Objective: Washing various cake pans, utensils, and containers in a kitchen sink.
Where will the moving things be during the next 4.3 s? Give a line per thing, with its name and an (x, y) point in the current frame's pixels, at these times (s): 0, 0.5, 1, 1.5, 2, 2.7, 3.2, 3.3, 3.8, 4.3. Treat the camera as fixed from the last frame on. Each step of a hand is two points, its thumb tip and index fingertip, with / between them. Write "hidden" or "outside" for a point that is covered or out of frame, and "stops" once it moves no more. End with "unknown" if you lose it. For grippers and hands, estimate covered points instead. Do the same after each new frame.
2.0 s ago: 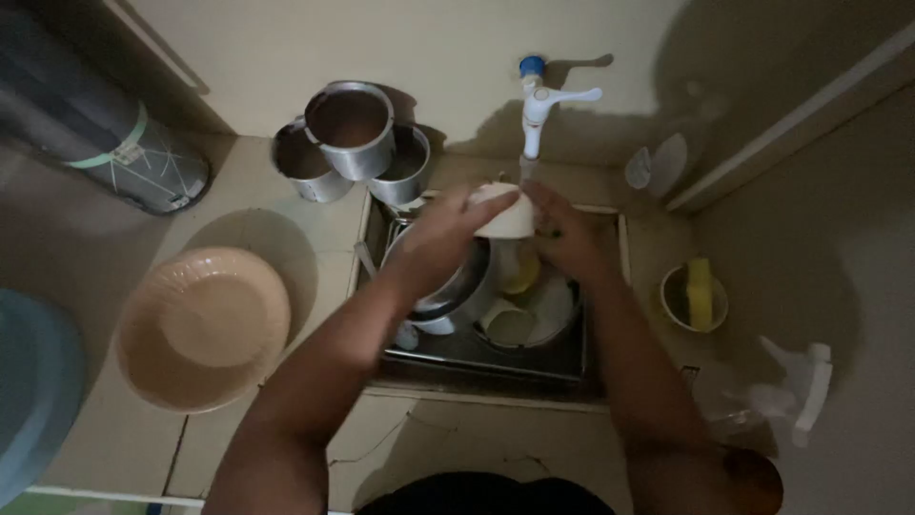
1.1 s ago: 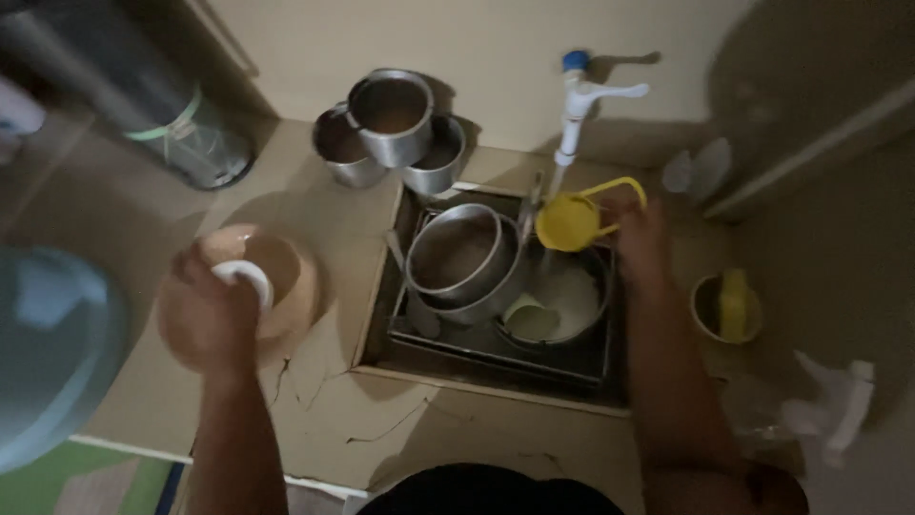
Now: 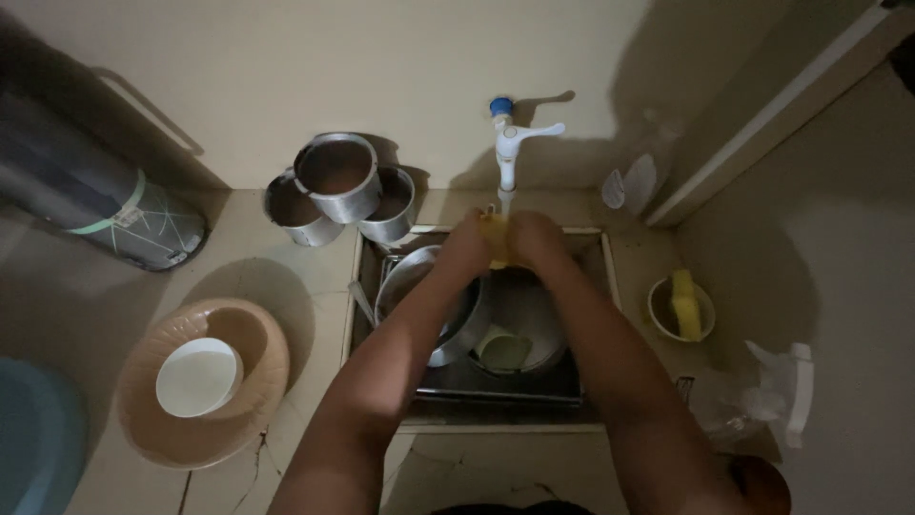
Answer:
yellow measuring cup with loop handle: (496, 239) (501, 234) (503, 222) (513, 230) (503, 230) (500, 223) (473, 247) (446, 236) (178, 381) (192, 351)
small pale green measuring cup: (502, 349) (502, 349) (502, 349) (502, 349) (502, 349) (502, 349) (502, 349) (502, 349) (502, 349) (514, 281)
left hand: (489, 239)/(480, 216) (492, 225)/(477, 214) (489, 223)/(482, 200) (498, 216)/(493, 213) (483, 221)/(482, 206) (487, 223)/(491, 185) (468, 249)/(469, 219) (429, 248)/(421, 222) (165, 387)/(123, 375) (201, 348)/(172, 331)
right hand: (508, 237)/(513, 227) (511, 224)/(514, 221) (519, 221)/(518, 207) (524, 232)/(516, 230) (525, 226)/(520, 217) (522, 234)/(513, 236) (493, 261)/(492, 246) (507, 255)/(522, 228) (504, 337)/(503, 310) (520, 277)/(519, 268)

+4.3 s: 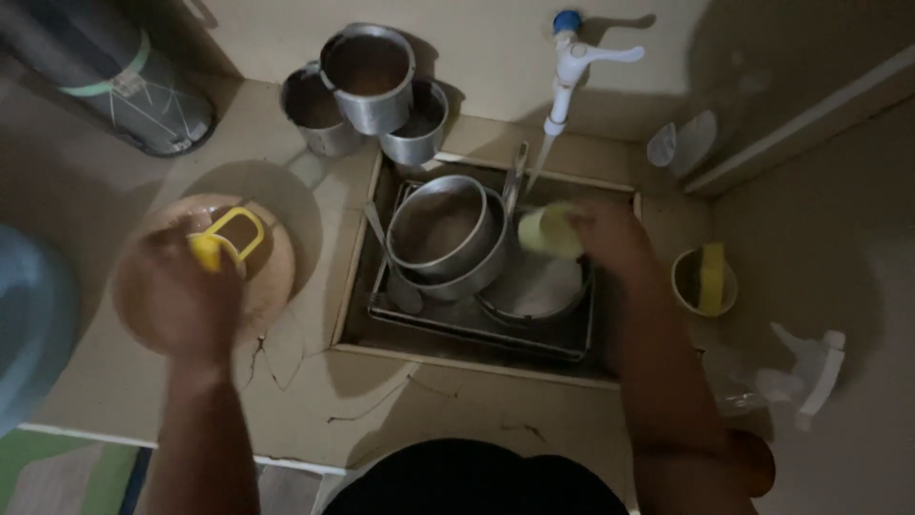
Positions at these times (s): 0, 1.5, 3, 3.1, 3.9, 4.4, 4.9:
small pale green measuring cup: (550, 230) (551, 144) (543, 160) (559, 145) (548, 161) (546, 155) (555, 169)
left hand: (220, 251)/(191, 228) (550, 140)/(537, 131) (528, 121)/(545, 146) (533, 126)/(542, 152) (556, 140)/(555, 134) (538, 161)/(536, 145) (535, 166)/(539, 144)
right hand: (565, 227)/(563, 217) (544, 170)/(540, 166) (529, 175)/(534, 179) (539, 166)/(539, 179) (527, 184)/(554, 154) (553, 177)/(569, 139) (562, 197)/(582, 161)

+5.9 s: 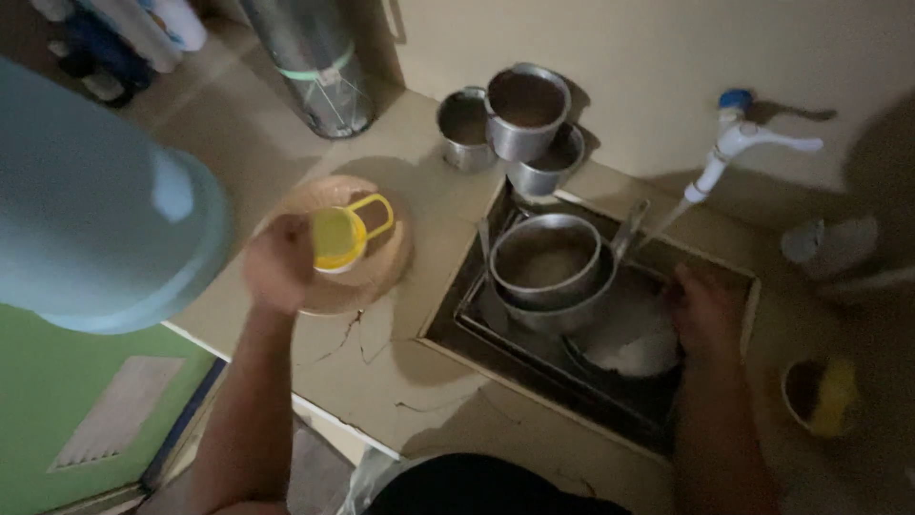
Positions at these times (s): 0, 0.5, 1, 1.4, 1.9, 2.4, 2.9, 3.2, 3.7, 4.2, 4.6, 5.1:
metal spoon: (486, 267) (486, 267) (497, 256) (505, 246) (515, 234) (604, 249) (617, 271) (614, 270) (617, 266) (623, 270) (628, 250) (669, 281)
metal fork: hidden hidden (504, 315) (483, 308) (551, 271) (589, 287) hidden hidden hidden (671, 239) (633, 273) (638, 274)
left hand: (302, 225)/(301, 223) (476, 281)/(478, 264) (468, 290)/(468, 265) (455, 301)/(447, 298) (474, 263)/(459, 267) (573, 264)/(560, 272) (610, 294)/(614, 309) (612, 297)/(614, 309) (611, 304)/(613, 311) (610, 301)/(604, 315) (609, 302)/(612, 306) (615, 320)/(617, 320)
right hand: (681, 264)/(670, 281) (628, 311)/(635, 288) (638, 322)/(638, 311) (645, 316)/(647, 303) (664, 296)/(669, 275) (600, 302)/(602, 302) (627, 239)/(623, 241) (635, 228)/(632, 226) (628, 229)/(627, 228) (662, 220)/(651, 212) (653, 225)/(638, 229) (638, 232)/(636, 219)

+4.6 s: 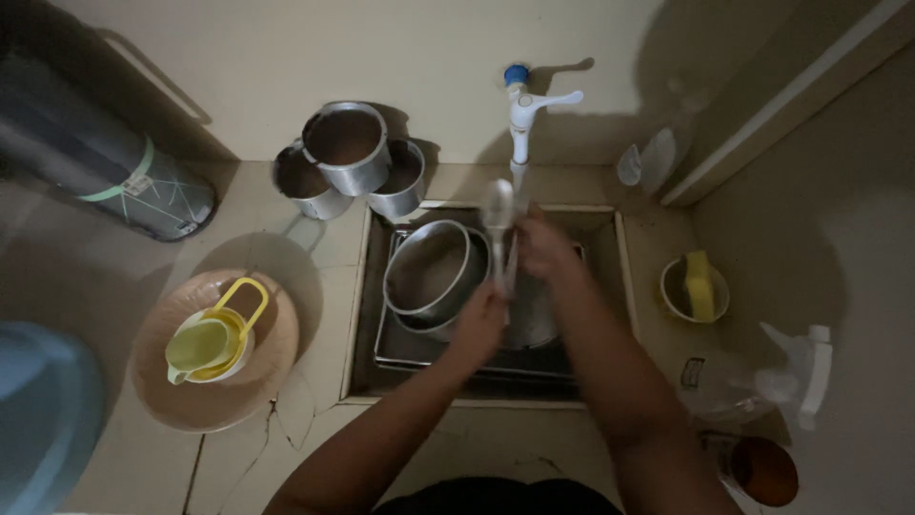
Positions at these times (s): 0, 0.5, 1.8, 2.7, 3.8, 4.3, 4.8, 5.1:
metal spoon: (497, 240) (541, 253) (540, 248) (518, 232) (177, 370) (174, 395) (171, 423) (169, 441)
metal fork: (513, 257) (515, 258) (516, 257) hidden (199, 438) (229, 425) (204, 435) (204, 435)
metal spoon: (493, 228) (493, 228) (493, 228) hidden hidden hidden hidden (560, 234)
long-handled metal spoon: (497, 213) (497, 213) (497, 213) (497, 213) (497, 213) (521, 288) (533, 299) (549, 291)
left hand: (501, 294)/(507, 296) (512, 308)/(515, 307) (516, 297)/(519, 306) (534, 254)/(539, 255) (191, 415)/(188, 415) (215, 392)/(164, 357) (166, 417)/(135, 398) (288, 348)/(282, 333)
right hand: (513, 207)/(504, 216) (501, 220)/(496, 209) (510, 194)/(503, 200) (522, 203)/(518, 204) (458, 253)/(463, 243) (508, 255)/(506, 238) (550, 269)/(552, 266) (583, 260)/(575, 249)

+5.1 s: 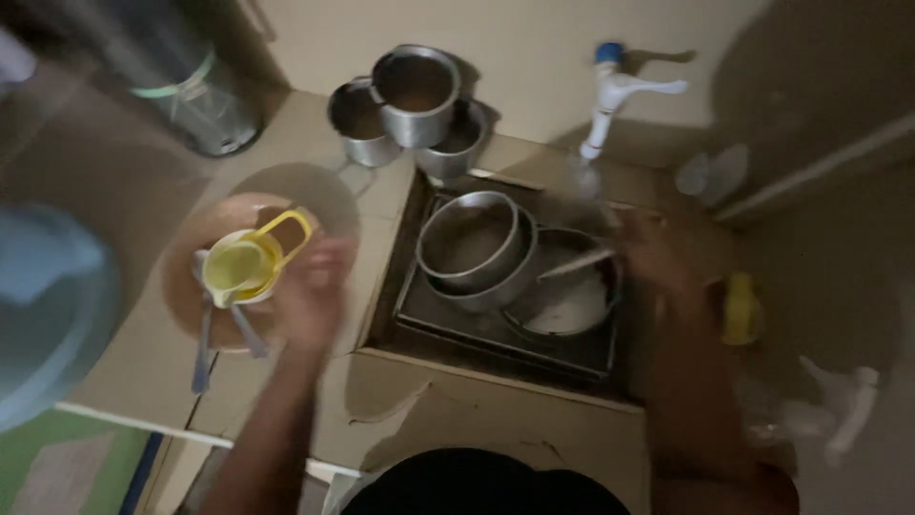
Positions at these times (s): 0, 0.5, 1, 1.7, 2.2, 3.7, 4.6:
metal spoon: (608, 207) (578, 217) (546, 168) (190, 268) hidden (243, 310) (243, 310)
long-handled metal spoon: (586, 260) (597, 228) (598, 225) (599, 248) (612, 228) (581, 218) (208, 183)
left hand: (338, 256)/(333, 241) (587, 188)/(592, 192) (552, 170)/(567, 167) (216, 288)/(200, 286) (315, 225)/(300, 207) (574, 178)/(585, 182) (211, 192)/(213, 187)
right hand: (625, 237)/(617, 226) (591, 227)/(575, 215) (569, 215)/(563, 201) (600, 238)/(611, 234) (633, 255)/(635, 236) (583, 186)/(565, 185) (594, 260)/(593, 266)

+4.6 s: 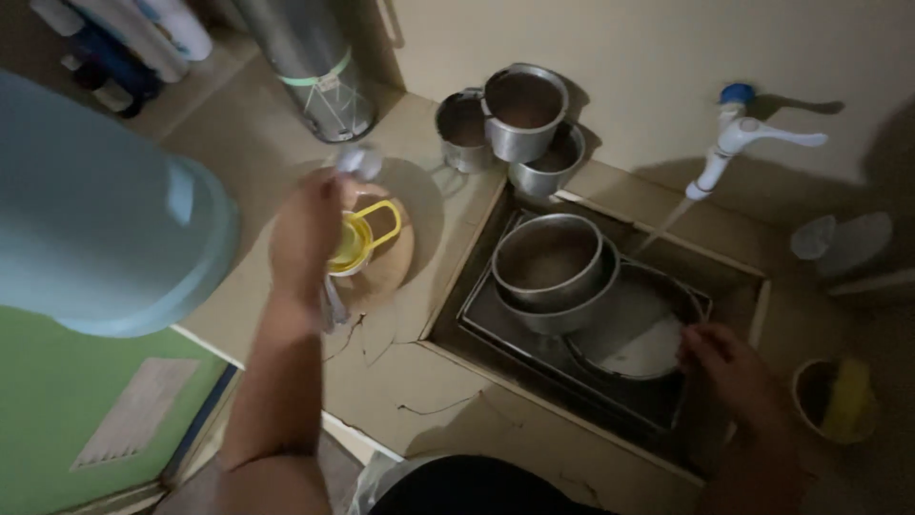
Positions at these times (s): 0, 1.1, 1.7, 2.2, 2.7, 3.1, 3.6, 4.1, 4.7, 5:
long-handled metal spoon: (336, 179) (283, 278) stops
deep round aluminum cake pan: (548, 257) (553, 276) (559, 270) (636, 256) (688, 265) (669, 224) (662, 212) (649, 208) (657, 212) (657, 211)
left hand: (336, 185)/(338, 181) (521, 312)/(516, 265) (522, 279)/(509, 239) (522, 278)/(525, 261) (551, 275)/(555, 258) (628, 222)/(608, 176) (630, 209)/(623, 146) (626, 217)/(610, 155) (646, 228)/(623, 166) (649, 225)/(634, 164)
right hand: (689, 329)/(684, 334) (566, 317)/(572, 317) (617, 273)/(608, 278) (731, 266)/(689, 254) (679, 301)/(676, 298) (648, 291)/(633, 271) (599, 281)/(599, 257) (603, 291)/(620, 284) (618, 281)/(627, 271) (629, 292)/(654, 292)

